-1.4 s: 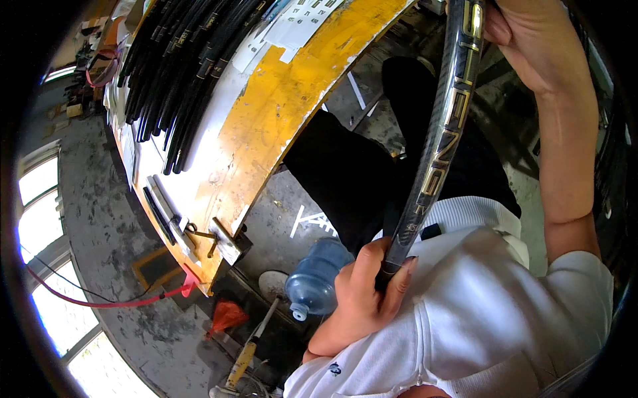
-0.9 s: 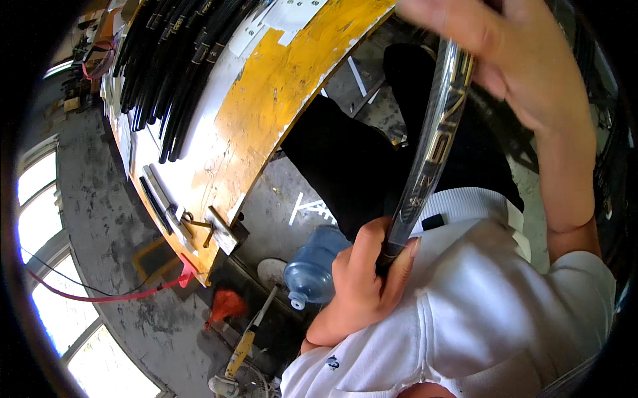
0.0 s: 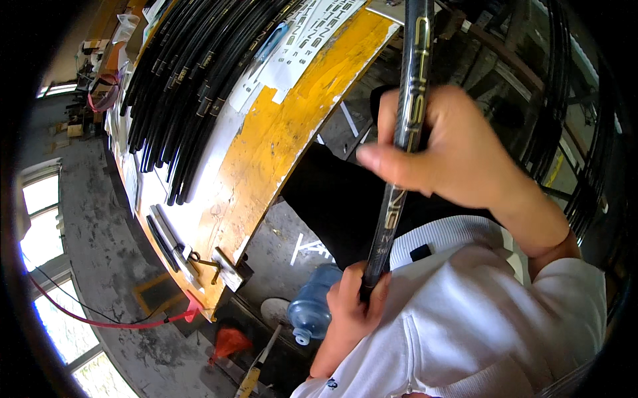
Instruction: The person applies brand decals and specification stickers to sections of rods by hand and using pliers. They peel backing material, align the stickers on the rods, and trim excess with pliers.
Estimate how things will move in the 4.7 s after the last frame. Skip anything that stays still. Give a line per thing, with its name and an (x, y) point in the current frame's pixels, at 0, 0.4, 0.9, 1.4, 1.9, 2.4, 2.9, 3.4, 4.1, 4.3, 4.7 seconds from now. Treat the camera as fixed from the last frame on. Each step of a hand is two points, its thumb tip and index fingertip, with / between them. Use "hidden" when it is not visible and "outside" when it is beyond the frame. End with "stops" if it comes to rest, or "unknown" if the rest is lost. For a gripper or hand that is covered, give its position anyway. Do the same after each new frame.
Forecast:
black rod section with gold lettering: (411, 109) (416, 121) (433, 114) (447, 102) (568, 85) (562, 109) (564, 95) hidden hidden hidden hidden
left hand: (387, 273)/(374, 269) (385, 290)/(369, 286) (389, 287)/(375, 284) (398, 262)/(388, 258) (467, 215)/(464, 176) (437, 191)/(435, 172) (460, 222)/(464, 211) (456, 214)/(463, 201) (358, 202)/(356, 197) (339, 194)/(334, 187) (258, 140)/(219, 130)
right hand: (367, 153)/(400, 154) outside outside (424, 68)/(449, 80) (540, 94)/(539, 100) (555, 113)/(565, 110) (561, 88)/(560, 92) outside outside outside outside

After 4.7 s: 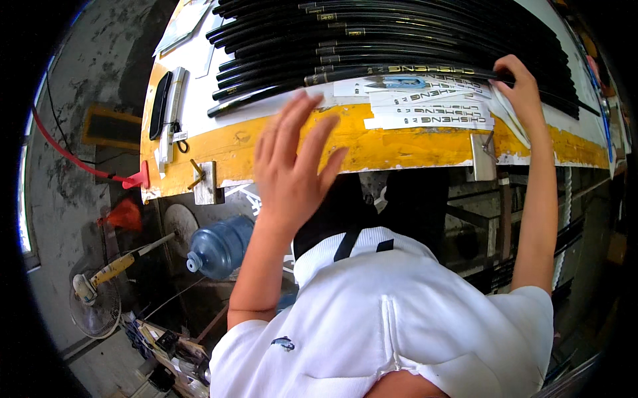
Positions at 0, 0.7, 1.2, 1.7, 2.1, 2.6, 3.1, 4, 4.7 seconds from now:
black rod section with gold lettering: (419, 70) (391, 139) (386, 154) (387, 153) (382, 148) stops
white decal strip with gold lettering: hidden hidden hidden (417, 95) (425, 86) (362, 184) (315, 248) (330, 252) (284, 236)
left hand: (346, 148)/(334, 118) (310, 152)/(312, 115) (272, 170)/(281, 150) (292, 173)/(294, 154) (350, 220)/(356, 195) (360, 163)/(398, 139) (378, 200)/(393, 161) (400, 210)/(407, 186) (301, 223)/(302, 212)
right hand: (497, 83)/(500, 69) (513, 156)/(519, 144) (463, 132)/(467, 122) (452, 97)/(445, 86) (461, 89)/(462, 81) (442, 169)/(447, 145) (403, 205)/(401, 170) (413, 207)/(415, 198) (397, 219)/(391, 231)

